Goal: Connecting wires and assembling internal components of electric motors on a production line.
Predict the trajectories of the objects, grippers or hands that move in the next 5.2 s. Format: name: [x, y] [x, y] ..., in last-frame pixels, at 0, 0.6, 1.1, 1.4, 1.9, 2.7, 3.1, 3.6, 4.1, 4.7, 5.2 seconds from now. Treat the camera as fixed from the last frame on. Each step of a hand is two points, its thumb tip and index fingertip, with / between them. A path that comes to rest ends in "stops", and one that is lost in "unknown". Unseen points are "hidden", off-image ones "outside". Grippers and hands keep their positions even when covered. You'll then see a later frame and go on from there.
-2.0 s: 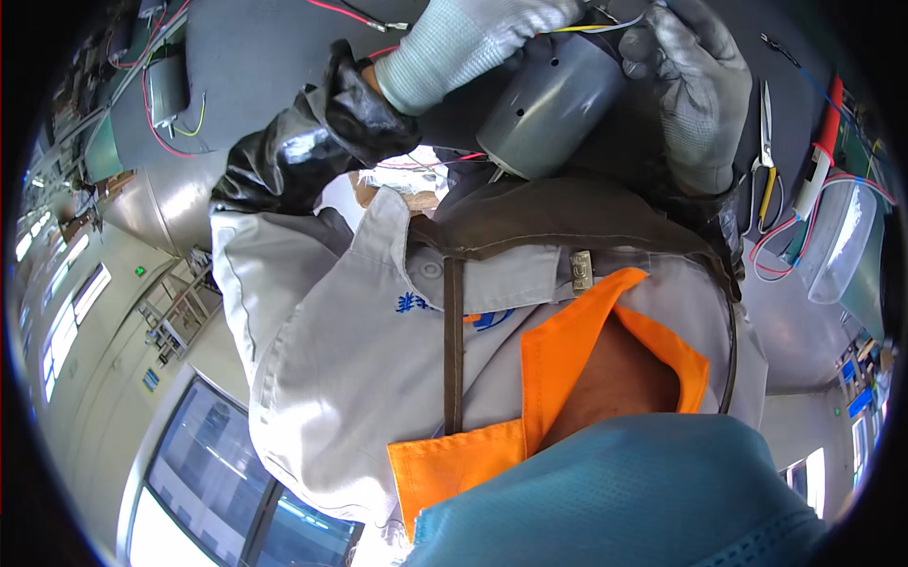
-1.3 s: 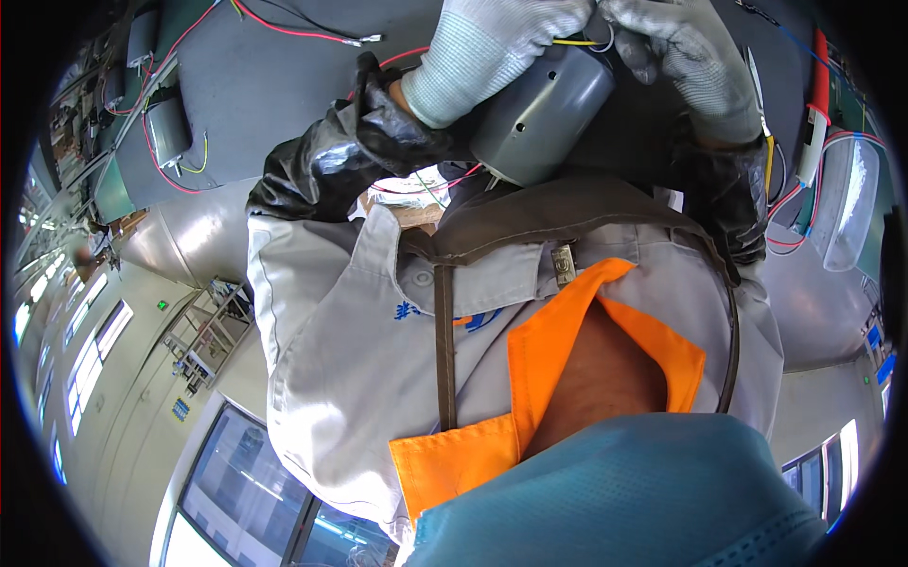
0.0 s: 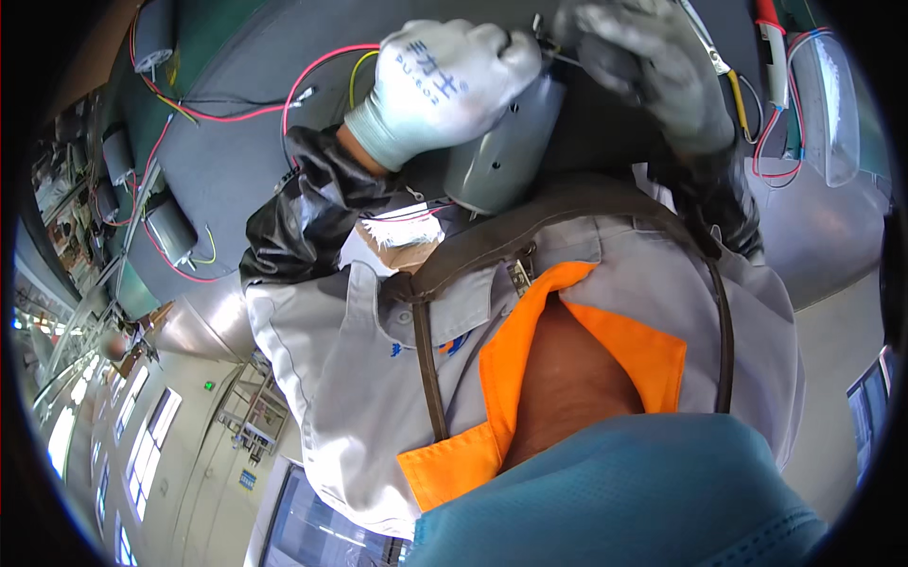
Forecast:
grey cylindrical motor with wires: [504, 145] [519, 141] [524, 129] [524, 128] hidden hidden hidden hidden hidden hidden hidden
scissors with yellow-wrapped handle: [724, 68] [724, 68] [740, 90] [663, 95] [701, 22] stops
blue test cable with connector: hidden hidden hidden hidden hidden hidden [592, 36] [659, 54] [635, 48] [557, 8] [565, 4]
red and white test probe: [772, 31] [772, 31] [772, 31] [772, 31] [772, 31] [772, 31] [772, 31] [772, 31] [772, 31] [774, 24] outside
white zip tie: [559, 55] [580, 33] [571, 50] [570, 48] [554, 35] hidden hidden hidden hidden hidden hidden
left hand: [518, 64]/[518, 32] [544, 69]/[536, 22] [532, 17]/outside [520, 4]/outside [387, 147]/[391, 67] outside/[357, 0] [444, 197]/[458, 185] [462, 16]/outside [487, 11]/outside outside outside
right hand: [588, 11]/[567, 22] [727, 56]/[729, 26] [745, 145]/[751, 97] [660, 130]/[642, 55] [683, 78]/[684, 39] [762, 21]/outside [584, 56]/[566, 40] [584, 26]/outside [575, 14]/outside [760, 38]/[771, 17] outside

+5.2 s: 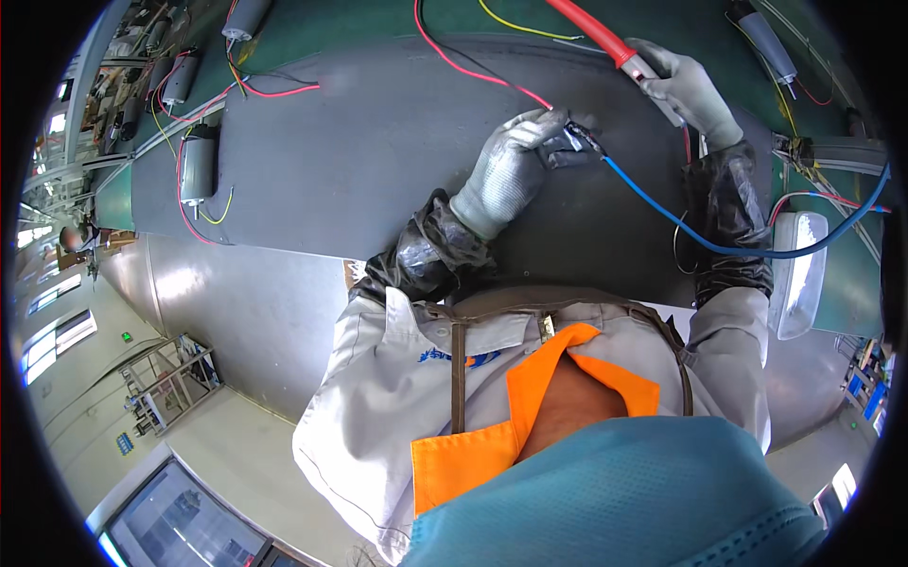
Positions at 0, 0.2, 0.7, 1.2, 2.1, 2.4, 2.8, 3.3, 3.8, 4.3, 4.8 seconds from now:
grey cylindrical motor with wires: [766, 45] [766, 45] [766, 45] [766, 45] [732, 45] [699, 30] [624, 76] [515, 221] [525, 225] [540, 224] [554, 231]
blue test cable with connector: [610, 162] [623, 167] [634, 163] [707, 164] stops
red and white test probe: [629, 60] [624, 60] [765, 194] stops
left hand: [548, 114]/[580, 118] [551, 117]/[581, 122] [540, 101]/[583, 125] [508, 15]/[489, 31] [489, 162]/[500, 140] [606, 152]/[611, 136] [582, 51]/[569, 6] [521, 163]/[503, 92] [482, 149]/[468, 164] [507, 138]/[492, 135] [523, 150]/[496, 156]
right hand: [648, 86]/[629, 44] [644, 87]/[631, 54] [706, 216]/[729, 167] [701, 205]/[701, 192] [743, 63]/[756, 38] [720, 70]/[725, 39] [615, 102]/[639, 77] [586, 159]/[581, 131] [410, 350]/[399, 334] [806, 223]/[809, 222] [836, 237]/[839, 218]

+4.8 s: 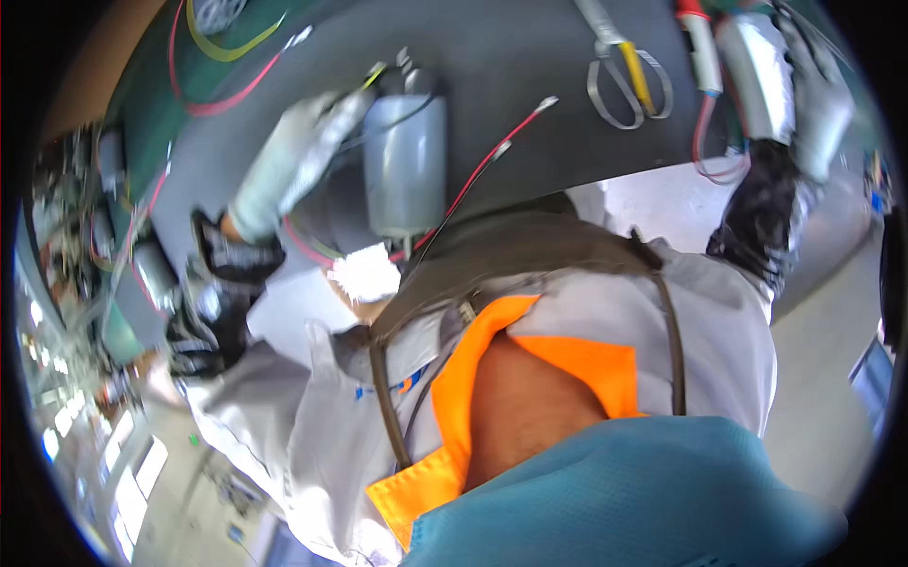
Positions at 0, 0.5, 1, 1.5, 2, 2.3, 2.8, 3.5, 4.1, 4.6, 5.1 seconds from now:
grey cylindrical motor with wires: [406, 159] [371, 191] [358, 194] [315, 219] [339, 204] [380, 177] [397, 172] [401, 166] [425, 166] [422, 157] [417, 170]
scissors with yellow-wrapped handle: [610, 37] [610, 37] [610, 37] [610, 37] [610, 37] [610, 37] [610, 37] [610, 37] [610, 37] [601, 75] [680, 113]
white zip tie: hidden hidden [414, 81] [398, 135] [396, 126] [412, 95] [451, 91] [438, 80] [452, 85] [442, 69] hidden
left hand: [367, 96]/[361, 113] [350, 109]/[365, 135] [318, 148]/[351, 135] [315, 117]/[341, 147] [343, 122]/[359, 138] [384, 104]/[381, 87] [419, 78]/[422, 65] [412, 102]/[403, 80] [420, 122]/[435, 98] [431, 90]/[429, 58] [405, 52]/[419, 13]
right hand: [786, 35]/[780, 14] [603, 45]/[579, 33] [434, 86]/[418, 67] [431, 121]/[423, 107] [410, 138]/[388, 106] [402, 67]/[393, 35] [427, 66]/[417, 46] [466, 4]/[469, 11] [422, 27]/[422, 45] [619, 97]/[627, 59] [672, 149]/[670, 104]

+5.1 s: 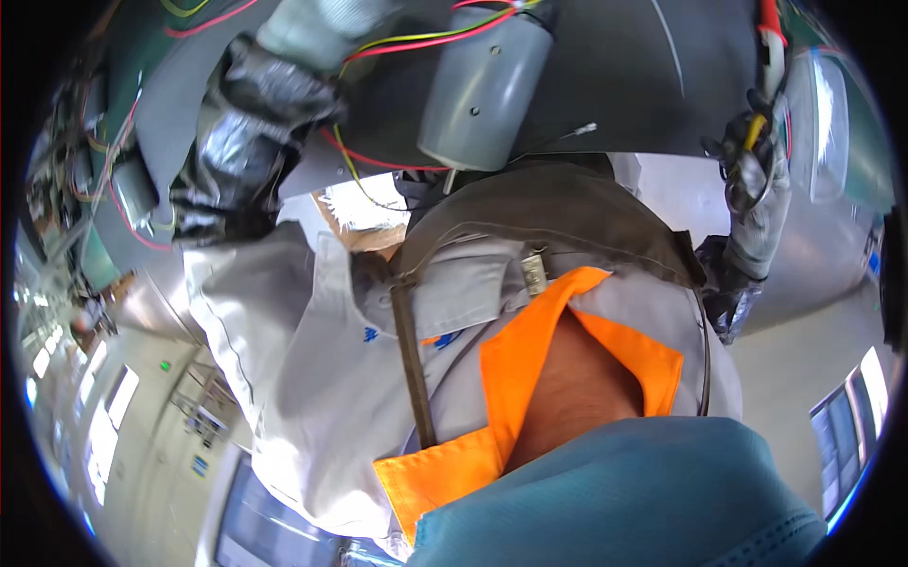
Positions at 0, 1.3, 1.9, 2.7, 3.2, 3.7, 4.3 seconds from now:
grey cylindrical motor with wires: [485, 88] outside hidden hidden hidden hidden hidden
scissors with yellow-wrapped handle: [756, 113] [713, 18] stops
blue test cable with connector: outside outside hidden [670, 73] [657, 69] [631, 4] [646, 20]
red and white test probe: [772, 34] [772, 34] [772, 34] [772, 34] [772, 34] [772, 34] outside
left hand: outside outside [396, 102]/[420, 90] outside outside outside outside
right hand: [740, 145]/[743, 99] outside [772, 3]/outside [611, 12]/outside [600, 6]/outside [615, 10]/outside unknown

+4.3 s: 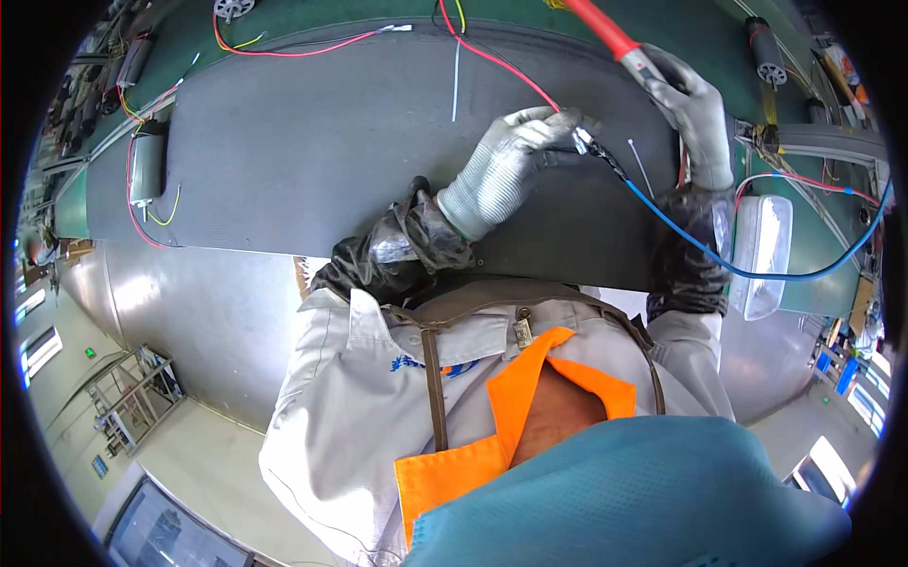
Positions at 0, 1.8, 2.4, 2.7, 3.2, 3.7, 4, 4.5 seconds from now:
grey cylindrical motor with wires: [766, 51] hidden hidden [645, 67] [490, 199] [479, 199] [453, 188] [439, 209]
blue test cable with connector: [633, 186] hidden hidden [708, 138] [708, 138] hidden hidden hidden
red and white test probe: [629, 54] [716, 184] stops
white zip tie: [641, 167] [641, 167] [641, 167] [641, 167] [641, 167] [641, 167] [641, 167] [626, 220]
left hand: [550, 125]/[570, 125] [353, 235]/[348, 189] [528, 72]/[562, 54] outside [464, 158]/[493, 97] [385, 156]/[431, 128] [438, 145]/[441, 152] [428, 129]/[398, 161]
right hand: [655, 82]/[653, 51] [753, 57]/[758, 49] [707, 35]/[732, 28] [625, 84]/[651, 55] [564, 195]/[558, 161] [628, 159]/[627, 146] [362, 310]/[353, 291] [637, 227]/[634, 202]

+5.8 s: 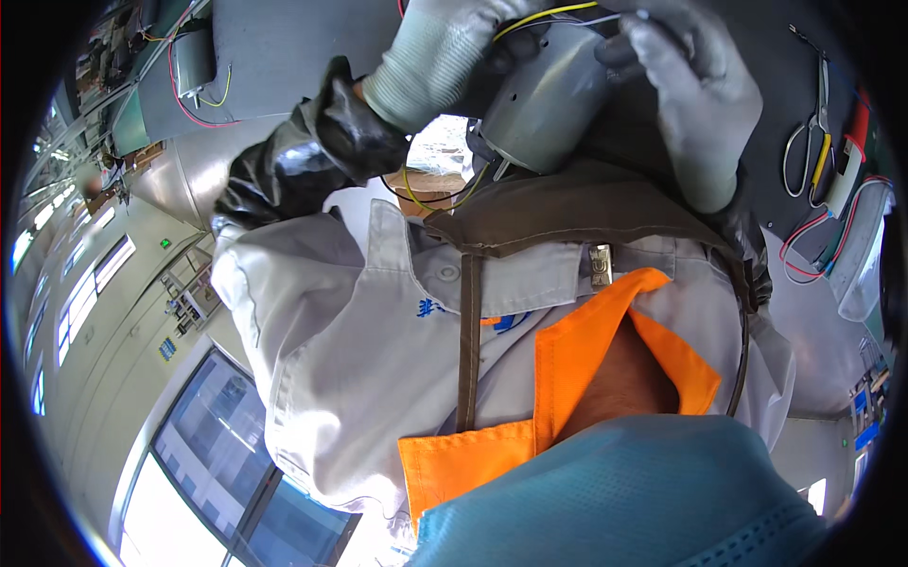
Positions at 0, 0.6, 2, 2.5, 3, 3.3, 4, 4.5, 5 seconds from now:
grey cylindrical motor with wires: [550, 96] [571, 105] [568, 135] [582, 106] [591, 114] [574, 109] outside hidden hidden
scissors with yellow-wrapped handle: [821, 119] [821, 119] [821, 119] [821, 119] [771, 154] [728, 122] [778, 122] [810, 124] [810, 124]
white zip tie: [603, 20] [634, 40] [679, 62] [679, 59] [679, 56] [667, 42] hidden hidden hidden
left hand: outside [588, 4]/outside [604, 93]/[646, 76] [658, 46]/[684, 37] outside outside unknown
right hand: [634, 26]/outside outside outside [782, 184]/[802, 158] [756, 193]/[770, 136] [715, 159]/[733, 96] outside unknown

